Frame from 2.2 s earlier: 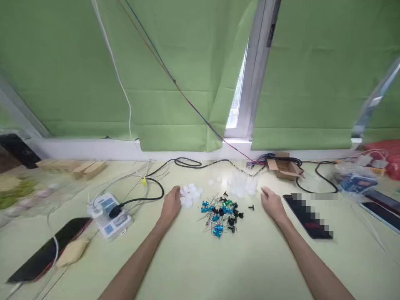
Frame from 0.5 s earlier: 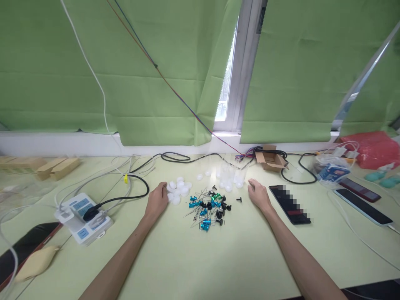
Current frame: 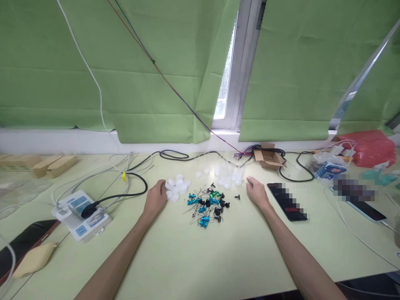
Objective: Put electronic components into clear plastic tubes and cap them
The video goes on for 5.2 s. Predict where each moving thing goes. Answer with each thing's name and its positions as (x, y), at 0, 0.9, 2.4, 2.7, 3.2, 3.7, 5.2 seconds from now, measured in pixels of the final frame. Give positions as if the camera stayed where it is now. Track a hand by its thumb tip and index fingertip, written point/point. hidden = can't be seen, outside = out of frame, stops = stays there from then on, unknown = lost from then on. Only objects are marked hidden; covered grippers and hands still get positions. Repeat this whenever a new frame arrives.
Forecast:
left hand: (163, 186)/(167, 182) (163, 186)/(168, 182) (164, 186)/(169, 183) (164, 184)/(168, 182) (181, 187)/(184, 184) (205, 211)/(205, 216) (204, 210)/(208, 210)
right hand: (249, 184)/(245, 179) (248, 184)/(245, 179) (248, 184)/(246, 179) (249, 183)/(247, 178) (246, 177)/(245, 178) (215, 199)/(214, 203) (211, 207)/(206, 208)

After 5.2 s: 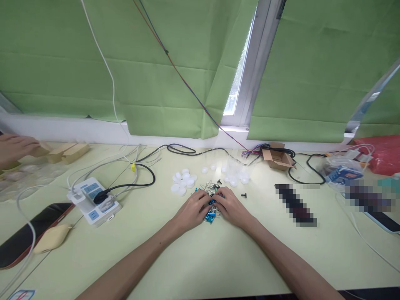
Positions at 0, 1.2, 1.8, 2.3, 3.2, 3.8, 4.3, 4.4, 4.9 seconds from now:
small blue electronic component: (212, 202) (214, 198) (218, 192) stops
left hand: (210, 205)/(213, 205) (208, 201)/(213, 203) (202, 192)/(204, 195) (202, 192)/(204, 195) (203, 193)/(204, 196) (203, 194)/(204, 197) (203, 193)/(203, 196) (203, 192)/(203, 196) (206, 190)/(204, 195)
right hand: (217, 202)/(211, 202) (217, 199)/(213, 198) (223, 192)/(220, 190) (223, 192)/(220, 190) (223, 192)/(220, 190) (223, 191)/(220, 189) (223, 192)/(220, 190) (223, 193)/(220, 191) (220, 194)/(217, 193)

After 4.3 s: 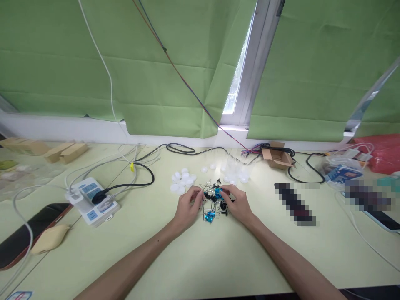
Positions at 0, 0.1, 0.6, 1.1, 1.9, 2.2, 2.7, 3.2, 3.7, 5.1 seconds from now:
small blue electronic component: (217, 192) (217, 192) (215, 193) (211, 196) (210, 198) (210, 199) (201, 192) (200, 194) stops
left hand: (203, 193)/(203, 196) (203, 192)/(203, 195) (205, 189)/(204, 194) (205, 191)/(207, 195) (207, 194)/(207, 195) (208, 195)/(208, 197) (199, 186)/(199, 187) (201, 187)/(201, 188) (201, 188)/(202, 188) (202, 189)/(203, 193)
right hand: (222, 192)/(219, 190) (222, 192)/(219, 190) (220, 194)/(216, 192) (214, 197)/(212, 199) (213, 198)/(208, 200) (213, 198)/(207, 199) (207, 211)/(205, 206) (201, 216)/(198, 214) (200, 215)/(198, 215) (210, 201)/(208, 204)

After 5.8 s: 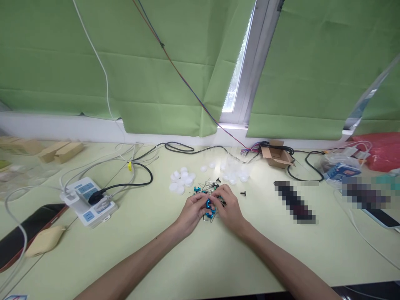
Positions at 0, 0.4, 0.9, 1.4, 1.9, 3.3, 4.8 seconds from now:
small blue electronic component: (208, 203) (209, 205) (209, 204) (208, 205) (209, 205) (200, 195) (199, 194)
left hand: (211, 195)/(211, 200) (212, 197)/(212, 202) (212, 198)/(212, 201) (212, 197)/(212, 201) (212, 197)/(212, 201) (201, 188)/(201, 191) (201, 188)/(201, 191)
right hand: (214, 196)/(211, 200) (212, 197)/(209, 201) (212, 197)/(209, 200) (212, 198)/(209, 201) (212, 198)/(209, 201) (220, 192)/(218, 195) (220, 196)/(214, 200)

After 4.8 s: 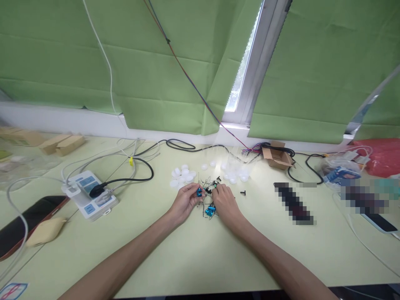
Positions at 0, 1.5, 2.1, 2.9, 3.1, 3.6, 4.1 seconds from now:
small blue electronic component: (199, 192) (206, 201) stops
left hand: (202, 185)/(201, 188) (209, 193)/(209, 197) stops
right hand: (220, 194)/(214, 198) (217, 195)/(214, 194) (215, 196)/(211, 197) (213, 198)/(205, 198) stops

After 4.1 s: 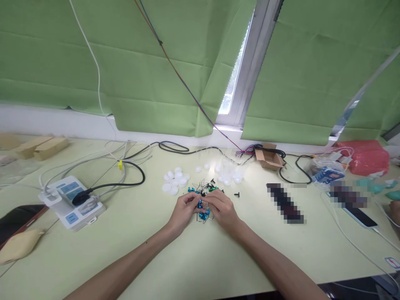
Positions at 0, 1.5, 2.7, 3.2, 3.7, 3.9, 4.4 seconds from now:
right hand: (209, 201)/(201, 202) (207, 200)/(202, 203) (204, 207)/(196, 200) (203, 207)/(195, 201) (205, 207)/(195, 201) (206, 205)/(196, 200) (203, 207)/(198, 203)

